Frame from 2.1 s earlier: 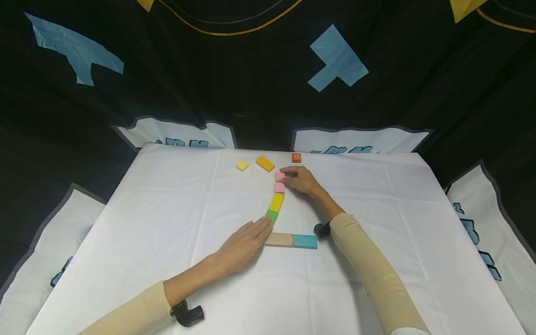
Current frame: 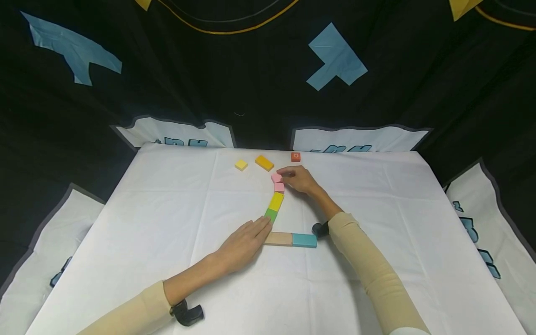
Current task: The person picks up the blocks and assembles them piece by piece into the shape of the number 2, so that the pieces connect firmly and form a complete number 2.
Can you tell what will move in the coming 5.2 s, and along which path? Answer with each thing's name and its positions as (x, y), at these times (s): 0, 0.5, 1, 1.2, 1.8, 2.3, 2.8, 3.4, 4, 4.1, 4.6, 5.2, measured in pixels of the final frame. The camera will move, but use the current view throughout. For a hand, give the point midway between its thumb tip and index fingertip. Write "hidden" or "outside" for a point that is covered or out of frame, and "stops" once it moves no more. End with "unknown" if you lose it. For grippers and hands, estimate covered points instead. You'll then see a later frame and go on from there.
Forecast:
small red block: (296, 157) (296, 157) (296, 157) (296, 157) (296, 157) (296, 157) (294, 157) (291, 160) (287, 162) (285, 164) (279, 167) (276, 169)
right hand: (272, 176) (273, 176) (273, 176) (274, 174) (291, 160) (291, 158) (291, 159) (288, 161) (283, 163) (282, 164) (274, 166) (271, 167)

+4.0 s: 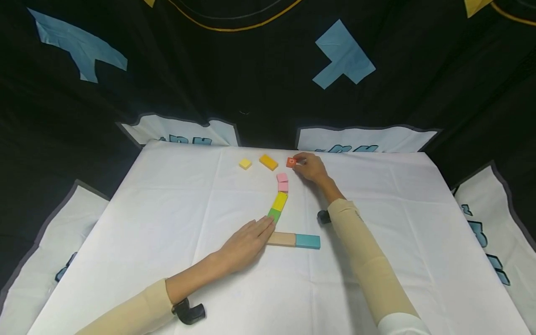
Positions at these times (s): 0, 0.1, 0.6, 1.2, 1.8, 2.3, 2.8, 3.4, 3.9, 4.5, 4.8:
small red block: (291, 162) (290, 163) (283, 167) (280, 168) (279, 167) stops
right hand: (287, 163) (286, 163) (278, 165) (275, 166) (273, 164) (273, 165) (273, 166) (273, 166) (273, 164) (274, 169) (270, 175)

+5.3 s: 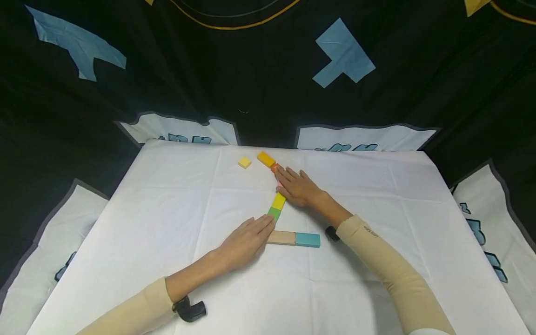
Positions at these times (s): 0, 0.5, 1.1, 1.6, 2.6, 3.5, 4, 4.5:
left hand: (264, 230) (265, 219) (254, 169) (255, 155) (258, 158) (257, 162) stops

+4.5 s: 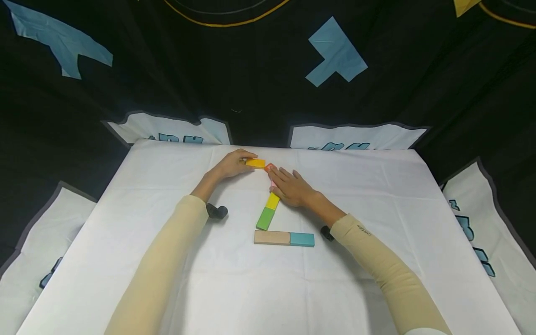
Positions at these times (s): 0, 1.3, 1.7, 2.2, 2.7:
left hand: (249, 162) (231, 162) stops

